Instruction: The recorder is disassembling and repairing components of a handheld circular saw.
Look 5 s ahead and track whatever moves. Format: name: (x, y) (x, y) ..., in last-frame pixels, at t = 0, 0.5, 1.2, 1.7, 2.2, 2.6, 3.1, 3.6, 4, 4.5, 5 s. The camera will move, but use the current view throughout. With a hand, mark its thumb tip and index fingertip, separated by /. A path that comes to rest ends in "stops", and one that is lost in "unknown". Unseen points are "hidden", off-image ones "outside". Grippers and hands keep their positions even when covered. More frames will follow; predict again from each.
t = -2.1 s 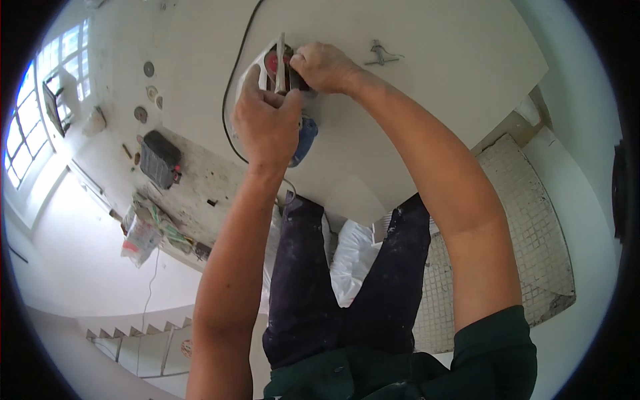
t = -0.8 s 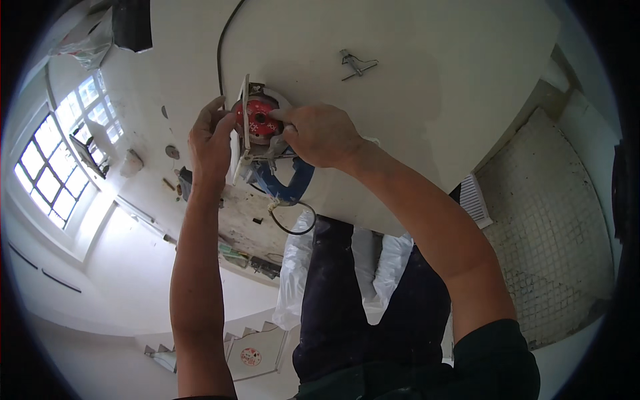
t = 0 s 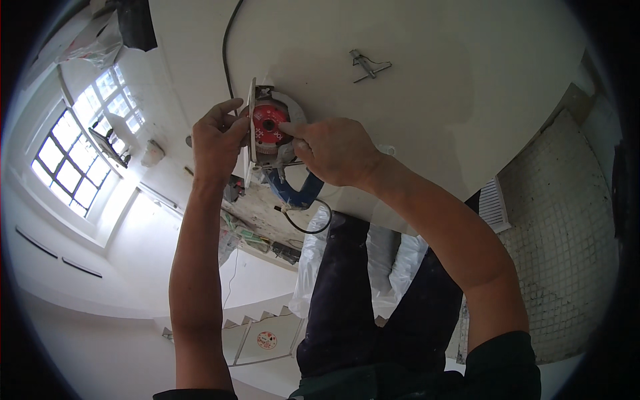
circular saw with blue handle: (280, 145) (285, 144) (288, 143) (285, 144) (286, 143) (287, 142) (285, 144) (284, 151) (283, 153) (289, 147) (289, 156)
red saw blade: (268, 125) (271, 123) (277, 119) (273, 121) (274, 119) (275, 118) (273, 119) (270, 123) (273, 125) (282, 121) (270, 121)
flat metal ring wrench: (386, 151) hidden hidden (349, 161) (352, 120) (348, 108) hidden hidden hidden (337, 114) (374, 119)
dark round flange washer: hidden (338, 121) (344, 116) (332, 114) (339, 100) (334, 95) (310, 95) (269, 116) stops
left hand: (248, 116)/(242, 105) (249, 117)/(245, 106) (252, 114)/(248, 104) (250, 116)/(248, 106) (251, 111)/(247, 102) (251, 112)/(247, 103) (250, 110)/(246, 101) (251, 113)/(247, 97) (253, 118)/(250, 88) (267, 124)/(274, 101) (259, 122)/(265, 91)
right hand: (302, 142)/(292, 128) (336, 125)/(337, 119) (345, 130)/(345, 110) (336, 130)/(334, 111) (351, 117)/(345, 93) (345, 111)/(342, 88) (319, 112)/(314, 92) (288, 129)/(275, 117) (290, 133)/(277, 122) (335, 121)/(330, 110) (276, 127)/(272, 114)

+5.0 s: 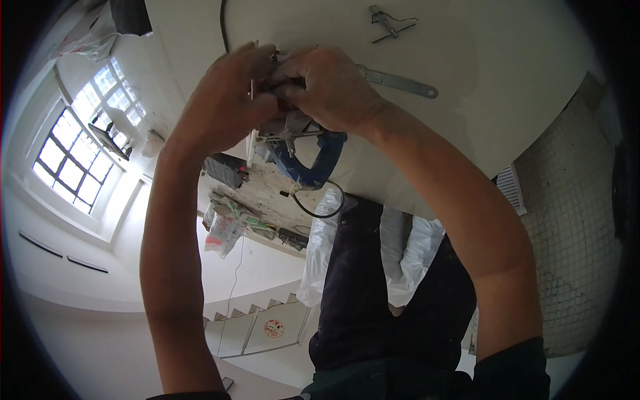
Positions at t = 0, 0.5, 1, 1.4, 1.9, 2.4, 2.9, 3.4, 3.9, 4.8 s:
red saw blade: (275, 90) (262, 91) (272, 93) (272, 91) (268, 94) (266, 95) (266, 92) (270, 96) (273, 99) (275, 89)
dark round flange washer: (272, 87) (269, 86) (291, 69) (297, 75) (287, 80) (276, 89) (277, 85) (277, 89) (280, 87) (278, 84)
left hand: (262, 89)/(269, 56) (247, 91)/(237, 85) (247, 93)/(239, 84) stops
right hand: (282, 95)/(277, 81) (277, 91)/(277, 75) (293, 79)/(295, 59) (296, 85)/(296, 66) (292, 90)/(288, 71) (285, 100)/(273, 82) (282, 95)/(283, 80) (292, 98)/(272, 82) (295, 90)/(269, 85) (292, 88)/(274, 79)

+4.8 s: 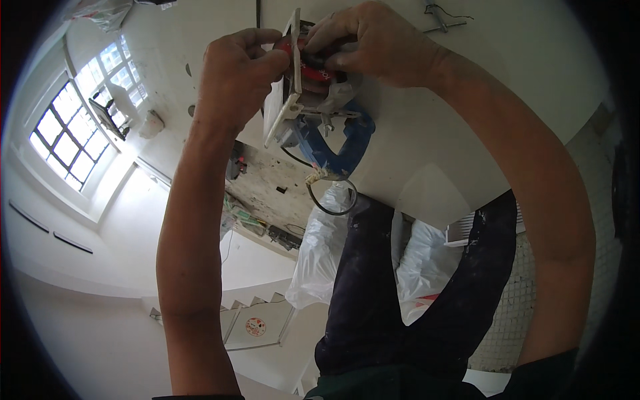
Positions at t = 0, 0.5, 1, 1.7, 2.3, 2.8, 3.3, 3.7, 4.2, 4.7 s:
circular saw with blue handle: (320, 100) (323, 99) (322, 97) (323, 100) (324, 100) (334, 100) stops
red saw blade: (308, 64) (323, 57) (329, 54) (319, 60) (314, 61) (321, 72) (332, 67) (324, 59) stops
dark round flange washer: (317, 55) (325, 31) (339, 28) (321, 49) (320, 54) (320, 53) (316, 56) (313, 59) stops
small dark bolt: hidden hidden hidden hidden hidden hidden hidden (369, 44) (358, 44) (345, 43)
left hand: (287, 52)/(276, 39) (294, 44)/(283, 31) (297, 47)/(285, 33) (294, 47)/(281, 36) (288, 47)/(279, 35) (314, 109)/(303, 50) (302, 119)/(319, 68) (295, 121)/(318, 68) (297, 122)/(314, 69) (293, 124)/(314, 73)
right hand: (333, 62)/(312, 50) (338, 37)/(319, 33) (352, 22)/(336, 20) (333, 57)/(318, 41) (329, 54)/(313, 45) (324, 60)/(312, 43) (336, 44)/(323, 28) (377, 56)/(375, 42) (360, 65)/(360, 56) (351, 48)/(349, 40)

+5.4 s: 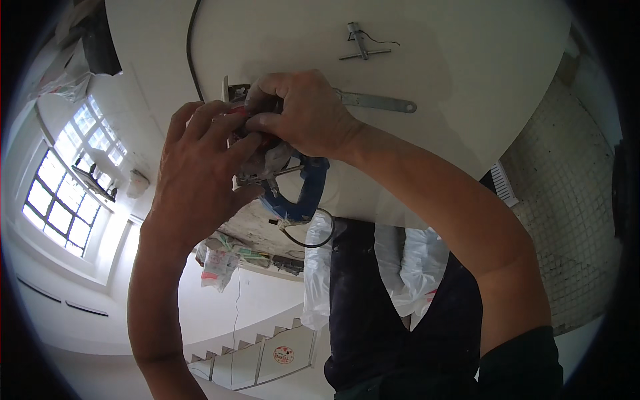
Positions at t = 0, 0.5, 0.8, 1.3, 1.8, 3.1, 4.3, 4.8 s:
red saw blade: (245, 114) (244, 113) (242, 113) (245, 117) (249, 121) (260, 128) (247, 116) hidden
right hand: (257, 122)/(254, 106) (273, 122)/(256, 111) (271, 124)/(257, 110) (262, 122)/(256, 110) (262, 118)/(260, 106) (261, 119)/(264, 110) (257, 117)/(266, 109) (260, 120)/(263, 113)

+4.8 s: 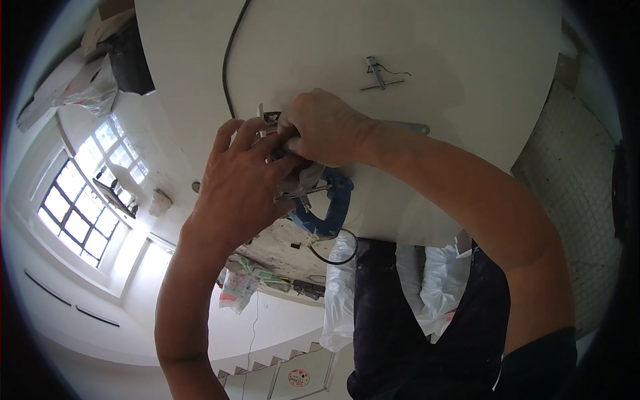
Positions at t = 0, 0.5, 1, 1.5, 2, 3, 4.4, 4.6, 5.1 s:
circular saw with blue handle: (311, 178) (312, 178) (310, 177) (309, 177) (304, 172) (295, 165) (304, 169) stops
flat metal ring wrench: (402, 126) (402, 126) (402, 126) (402, 126) (385, 127) (291, 174) (290, 186) stops
T-handle socket wrench: (377, 75) (377, 75) (377, 75) (377, 75) (377, 75) (377, 75) (367, 79) (322, 107) (287, 132)
left hand: (283, 199)/(294, 162) (285, 197)/(293, 161) (282, 199)/(293, 161) (281, 199)/(293, 162) (283, 198)/(289, 164) (289, 210)/(298, 173) (284, 203)/(296, 181) stops
right hand: (292, 143)/(294, 137) (291, 142)/(295, 137) (289, 143)/(295, 136) (288, 143)/(294, 137) (389, 132)/(392, 121) (298, 176)/(298, 172) (364, 86)/(365, 76) (314, 94)/(321, 95) (297, 130)/(288, 126)

